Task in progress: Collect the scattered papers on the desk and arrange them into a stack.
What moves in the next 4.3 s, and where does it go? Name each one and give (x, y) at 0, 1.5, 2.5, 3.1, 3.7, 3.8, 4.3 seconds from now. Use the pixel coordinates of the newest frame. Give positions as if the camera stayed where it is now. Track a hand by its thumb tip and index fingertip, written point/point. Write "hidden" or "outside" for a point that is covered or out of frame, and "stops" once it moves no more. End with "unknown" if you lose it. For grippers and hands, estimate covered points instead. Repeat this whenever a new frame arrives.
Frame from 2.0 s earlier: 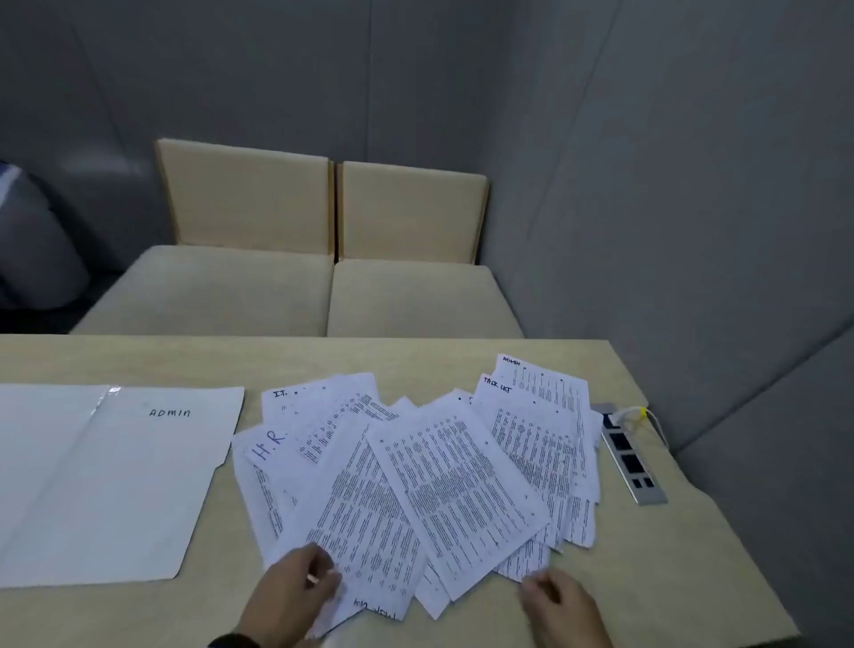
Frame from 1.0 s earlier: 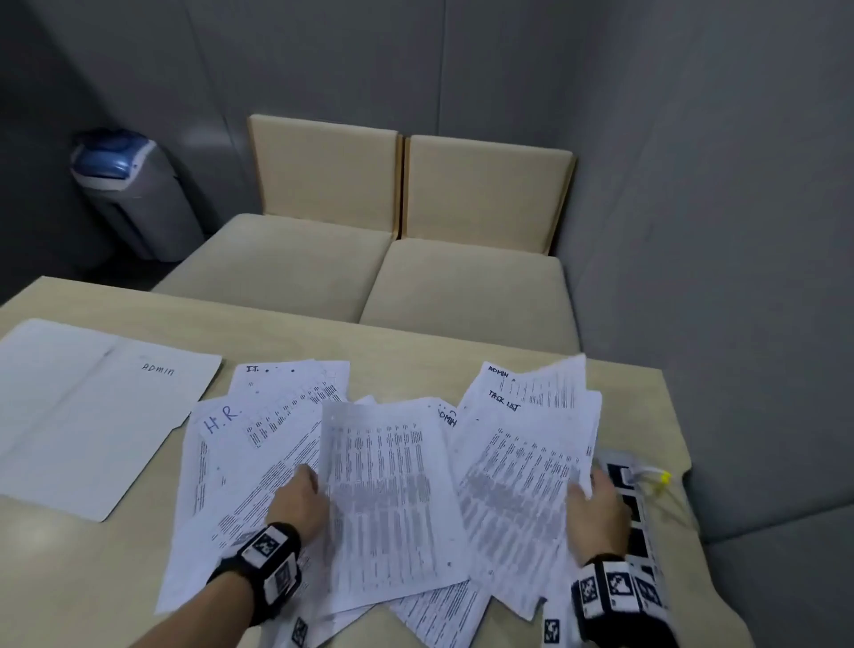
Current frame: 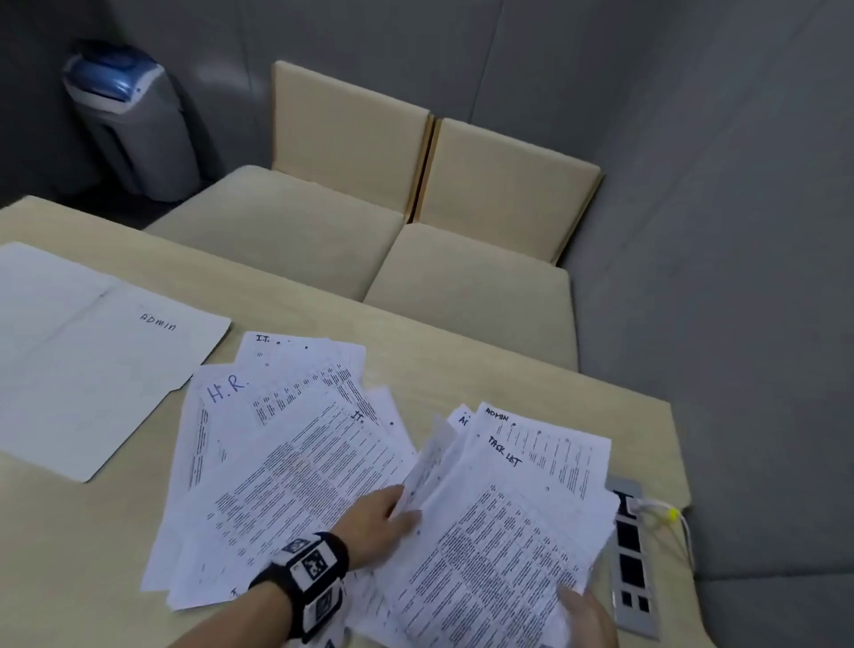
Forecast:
stack of printed papers: (427, 514) (396, 482) (377, 463) (336, 438) (329, 447) (331, 425) (347, 287)
left hand: (426, 514)/(420, 515) (274, 471)/(252, 470) (300, 432)/(261, 414) (248, 400)/(217, 399) (300, 424)/(291, 398) (292, 387)/(280, 355) (256, 290)/(230, 242)
right hand: (538, 581)/(541, 582) (463, 460)/(478, 464) (431, 448)/(449, 440) (373, 426)/(425, 423) (362, 447)/(400, 451) (371, 429)/(395, 426) (344, 333)/(383, 305)

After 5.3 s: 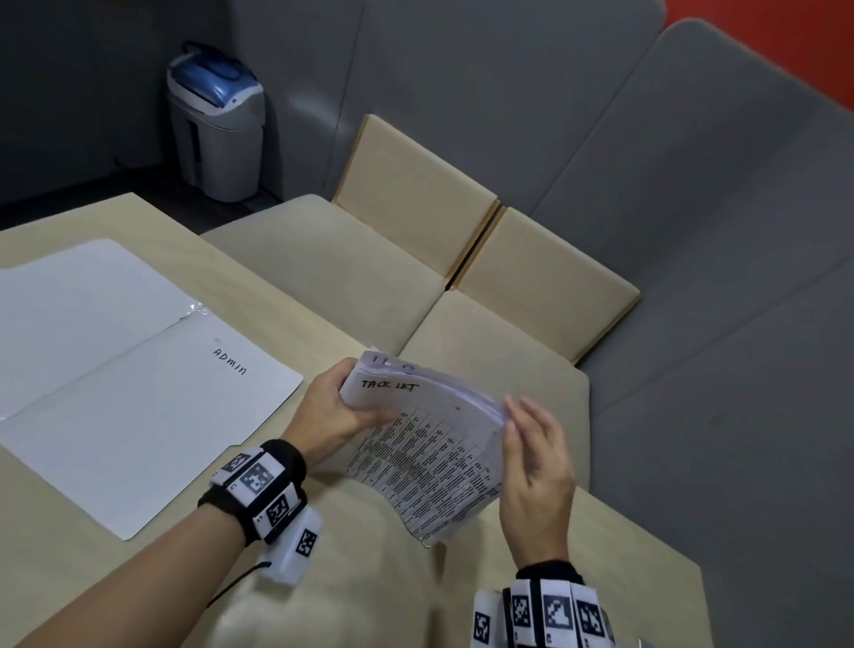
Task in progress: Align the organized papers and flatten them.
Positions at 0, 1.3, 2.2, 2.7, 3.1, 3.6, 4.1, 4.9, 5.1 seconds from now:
stack of printed papers: (424, 448) (453, 430) (407, 462) (399, 461) (397, 491) (458, 449) (421, 450) (433, 432) (422, 429)
left hand: (396, 415)/(385, 375) (377, 405)/(377, 390) (352, 360)/(350, 366) (338, 361)/(344, 363) (330, 395)/(354, 391) (377, 393)/(381, 371) (368, 396)/(353, 385) (362, 381)/(315, 379) (383, 437)/(376, 431)
right hand: (510, 427)/(513, 391) (490, 468)/(487, 458) (488, 490)/(479, 492) (423, 536)/(498, 461) (486, 508)/(472, 491) (541, 460)/(553, 443) (445, 498)/(458, 476) (478, 467)/(476, 475) (455, 483)/(462, 473)

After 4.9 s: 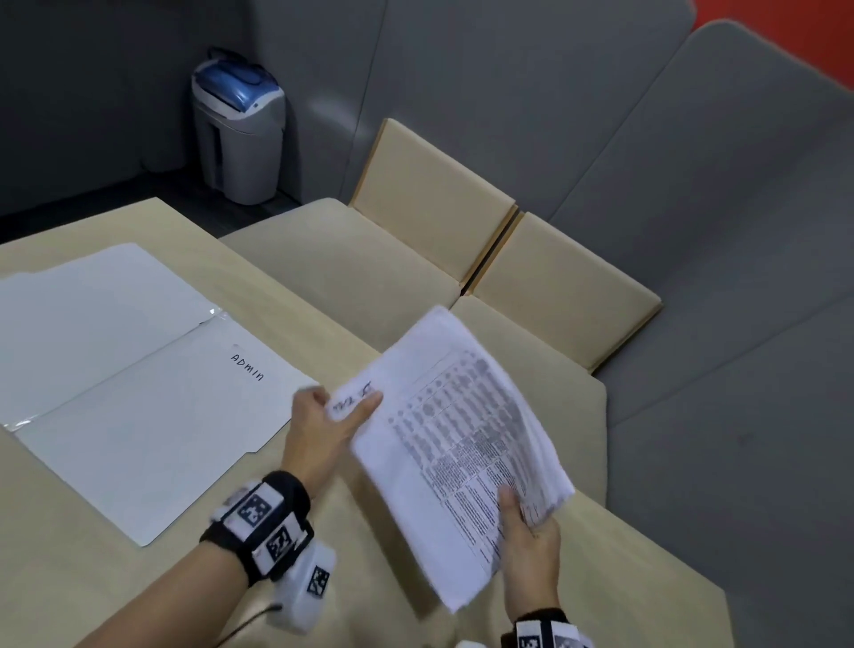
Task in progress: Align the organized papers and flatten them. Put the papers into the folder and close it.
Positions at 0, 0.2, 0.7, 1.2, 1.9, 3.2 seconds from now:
stack of printed papers: (451, 448) (441, 445) (360, 562) (230, 472) (221, 437) hidden
white folder labeled ADMIN: (127, 379) (127, 379) (127, 379) (127, 379) (148, 364) (262, 470)
left hand: (381, 394)/(333, 389) (401, 452)/(393, 444) (304, 528)/(309, 517) (156, 423)/(157, 401) (8, 316)/outside (171, 431)/(181, 386)
right hand: (497, 485)/(494, 492) (474, 503)/(482, 492) (421, 553)/(414, 525) (296, 475)/(306, 449) (251, 450)/(278, 449) (292, 477)/(288, 474)

